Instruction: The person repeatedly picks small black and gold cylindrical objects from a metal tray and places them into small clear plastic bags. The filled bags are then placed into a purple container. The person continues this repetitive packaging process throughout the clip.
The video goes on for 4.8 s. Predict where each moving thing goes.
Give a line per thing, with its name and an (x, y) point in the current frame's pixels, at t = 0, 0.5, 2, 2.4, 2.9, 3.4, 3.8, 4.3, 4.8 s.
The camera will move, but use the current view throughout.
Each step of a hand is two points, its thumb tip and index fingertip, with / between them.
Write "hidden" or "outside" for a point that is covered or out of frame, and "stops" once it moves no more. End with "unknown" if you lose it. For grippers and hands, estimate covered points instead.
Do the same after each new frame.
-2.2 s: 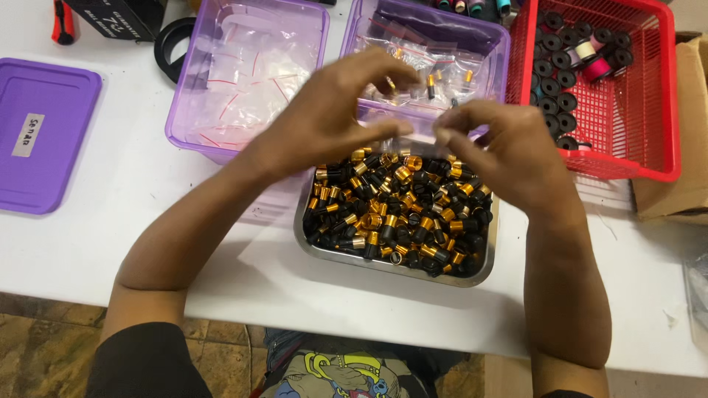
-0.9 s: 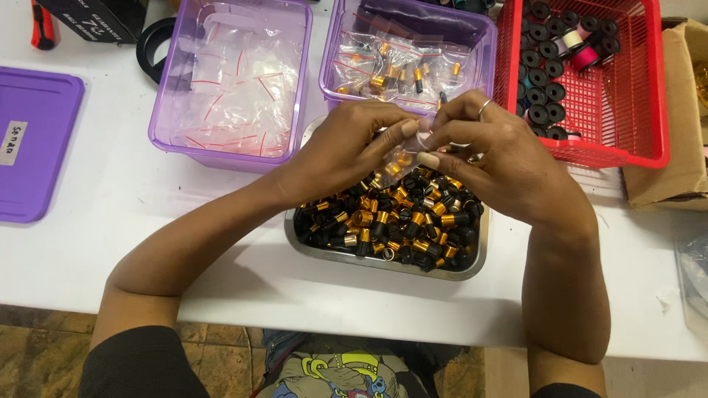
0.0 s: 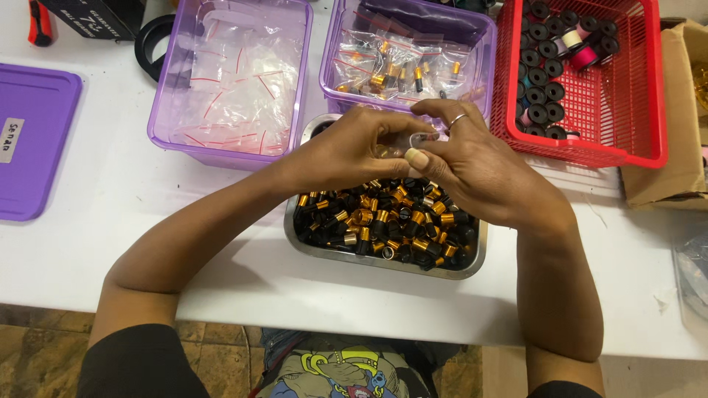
small clear zip bag: (407, 146) (402, 162) (417, 139) (415, 146) (416, 151) (415, 138) stops
black and gold cylindrical cap: hidden hidden (459, 142) (465, 143) (451, 143) (421, 136) (410, 151) (408, 153) (406, 163)
left hand: (425, 173)/(436, 145) (430, 185)/(430, 158) (420, 165)/(428, 137) (420, 173)/(437, 137) (428, 183)/(445, 149) (428, 150)/(441, 132) (426, 151)/(441, 126) (431, 159)/(440, 135) (431, 156)/(432, 132)
right hand: (415, 160)/(414, 178) (434, 149)/(394, 154) (462, 163)/(464, 133) (471, 154)/(494, 129) (457, 160)/(473, 133) (437, 177)/(445, 119) (436, 161)/(446, 151) (442, 140)/(450, 138) (442, 129)/(458, 101)

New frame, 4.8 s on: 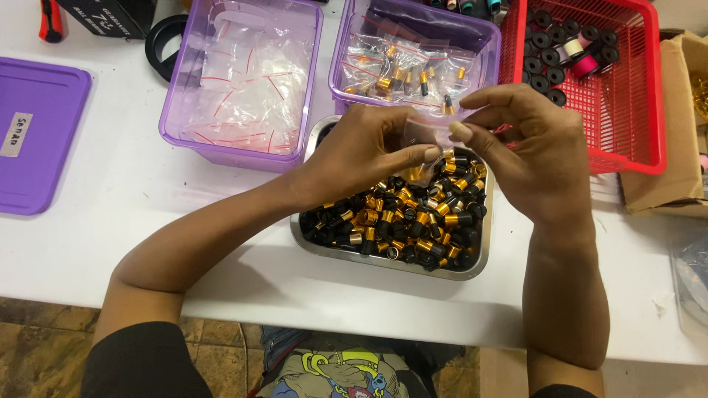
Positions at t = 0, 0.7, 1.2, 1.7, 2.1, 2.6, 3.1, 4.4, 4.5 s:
small clear zip bag: (426, 144) (427, 142) (428, 142) (429, 142) (429, 141) (427, 143) (426, 144) (437, 124) (438, 126)
black and gold cylindrical cap: (414, 164) (416, 159) (420, 161) (421, 157) (419, 153) (415, 153) (419, 152) (421, 139) (424, 148)
left hand: (438, 157)/(439, 134) (435, 131)/(432, 124) (433, 131)/(437, 123) (431, 123)/(425, 119) (432, 122)/(426, 120) (429, 121)/(424, 123) (431, 125)/(429, 124) (434, 114)/(431, 117) (433, 119)/(430, 112)
right hand: (450, 131)/(466, 104) (451, 120)/(461, 125) (448, 121)/(459, 129) (448, 121)/(455, 126) (442, 121)/(450, 126) (432, 122)/(441, 127) (434, 122)/(443, 124) (462, 111)/(457, 122) (461, 110)/(459, 121)

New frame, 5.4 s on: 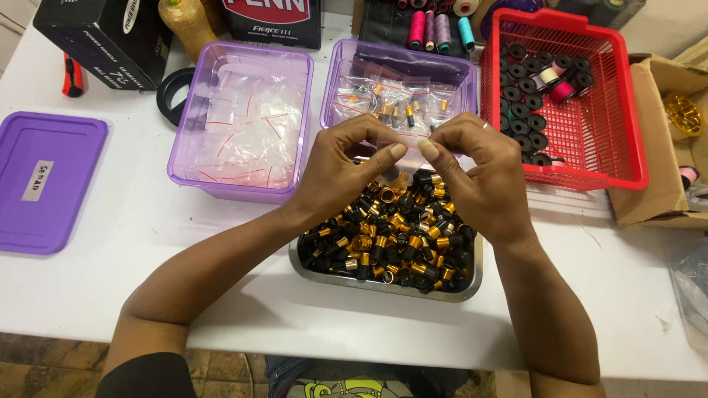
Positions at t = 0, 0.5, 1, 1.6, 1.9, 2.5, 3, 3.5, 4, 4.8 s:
small clear zip bag: (407, 158) (406, 137) (412, 78) hidden hidden hidden hidden hidden hidden hidden
black and gold cylindrical cap: (394, 176) (394, 156) (403, 101) hidden hidden hidden hidden hidden hidden hidden
small clear zip bag: hidden hidden hidden hidden hidden hidden hidden (222, 123) (403, 151) (396, 170)
left hand: (407, 150)/(410, 145) (371, 113)/(384, 116) (260, 55)/(263, 54) (242, 133)/(242, 130) (274, 164)/(268, 126) (278, 151)/(279, 143) (277, 129)/(269, 124) (235, 142)/(223, 112) (394, 141)/(391, 123) (404, 152)/(405, 149)
right hand: (425, 140)/(428, 152) (438, 128)/(434, 133) (424, 66)/(423, 73) (388, 111)/(398, 110) (426, 127)/(433, 124) (422, 153)/(427, 150) (411, 166)/(414, 160) (401, 180)/(406, 174) (404, 183)/(415, 173) (412, 170)/(425, 153)

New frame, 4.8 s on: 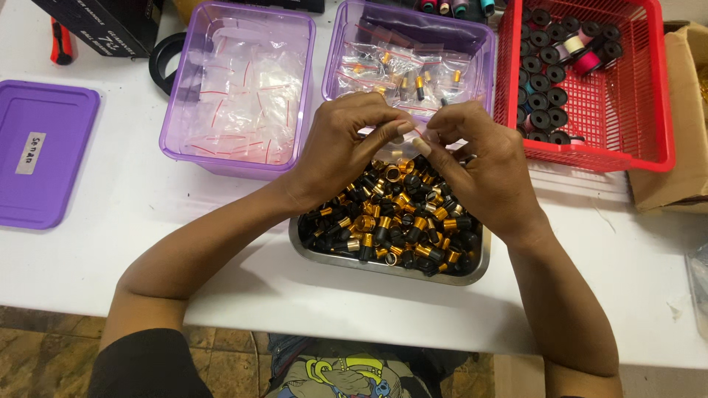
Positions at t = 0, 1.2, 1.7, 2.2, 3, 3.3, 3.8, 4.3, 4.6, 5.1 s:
small clear zip bag: (403, 146) (401, 160) (396, 165) (397, 185) (400, 144) (400, 155) (405, 164) (399, 172) (402, 174) (401, 163)
black and gold cylindrical cap: hidden hidden hidden hidden hidden hidden (440, 154) (412, 169) (400, 176) (393, 172)
left hand: (412, 126)/(414, 123) (412, 136)/(400, 130) (413, 134)/(411, 135) (417, 171)/(414, 173) (407, 157)/(409, 87) (404, 178)/(419, 105) (407, 188)/(427, 121) (415, 183)/(429, 137) (414, 166)/(428, 130) (418, 151)/(422, 122)
right hand: (420, 146)/(435, 128) (421, 151)/(434, 134) (419, 164)/(418, 145) (414, 188)/(426, 169) (423, 165)/(413, 156) (405, 167)/(400, 138) (431, 177)/(444, 144) (422, 196)/(419, 162) (428, 172)/(427, 160) (417, 174)/(421, 163)

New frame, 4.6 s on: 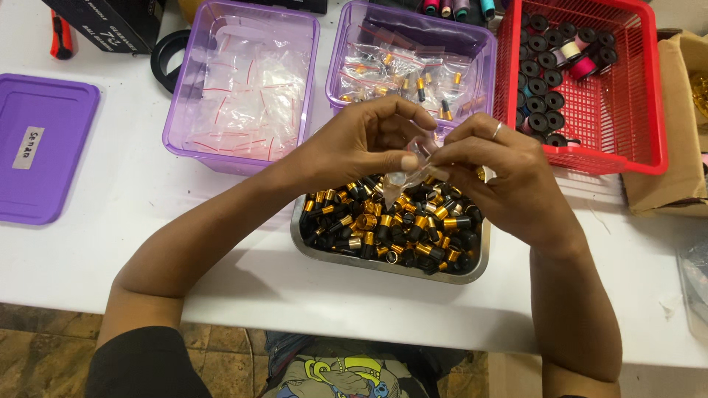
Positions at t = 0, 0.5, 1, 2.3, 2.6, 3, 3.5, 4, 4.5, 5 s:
small clear zip bag: (407, 172) (406, 162) (411, 152) (416, 155) (418, 158) (418, 154) (415, 156) (420, 144) stops
black and gold cylindrical cap: (405, 175) (398, 171) (399, 167) (401, 170) (401, 170) (402, 168) (402, 170) (403, 160) (399, 161) (397, 161)
left hand: (419, 165)/(433, 130) (423, 151)/(427, 122) (420, 139)/(414, 131) (420, 139)/(419, 140) (423, 145)/(419, 146) (418, 136)/(417, 130) (419, 136)/(420, 135) (412, 119)/(413, 115) (430, 174)/(433, 160) (422, 135)/(423, 128)
right hand: (432, 171)/(431, 159) (421, 173)/(426, 163) (437, 142)/(442, 129) (434, 141)/(434, 140) (428, 142)/(435, 147) (437, 134)/(437, 139) (430, 134)/(435, 143) (444, 131)/(448, 142) (446, 125)/(446, 131) (439, 133)/(438, 129)

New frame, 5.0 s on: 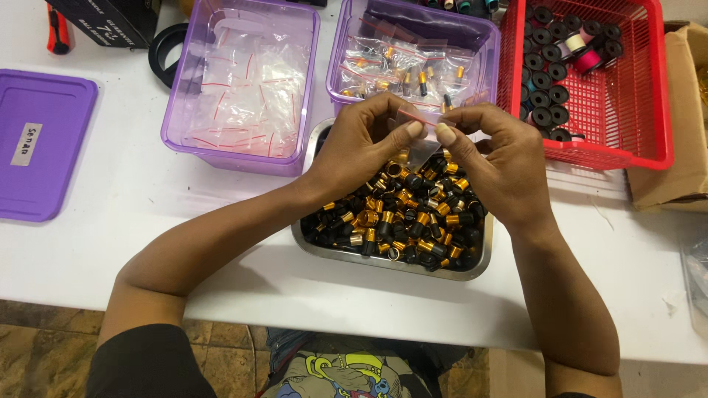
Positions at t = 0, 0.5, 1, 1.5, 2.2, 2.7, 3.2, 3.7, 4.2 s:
small clear zip bag: (420, 138) (419, 145) (421, 143) (420, 149) (425, 173) (424, 159) (448, 115) (422, 69) hidden
black and gold cylindrical cap: (399, 156) (394, 160) (399, 160) (402, 162) (401, 183) (405, 171) (430, 132) (415, 82) hidden
left hand: (424, 129)/(426, 122) (418, 121)/(419, 118) (418, 119)/(417, 116) (424, 129)/(424, 127) (430, 155)/(438, 154) (425, 139)/(424, 141) (403, 99)/(411, 72) (248, 114)/(248, 100) (245, 115)/(259, 111)
right hand: (442, 127)/(440, 122) (441, 127)/(441, 132) (442, 123)/(441, 128) (433, 131)/(434, 138) (456, 163)/(442, 146) (439, 162)/(441, 148) (474, 107)/(476, 108) (425, 38)/(426, 42) (407, 87)/(414, 66)

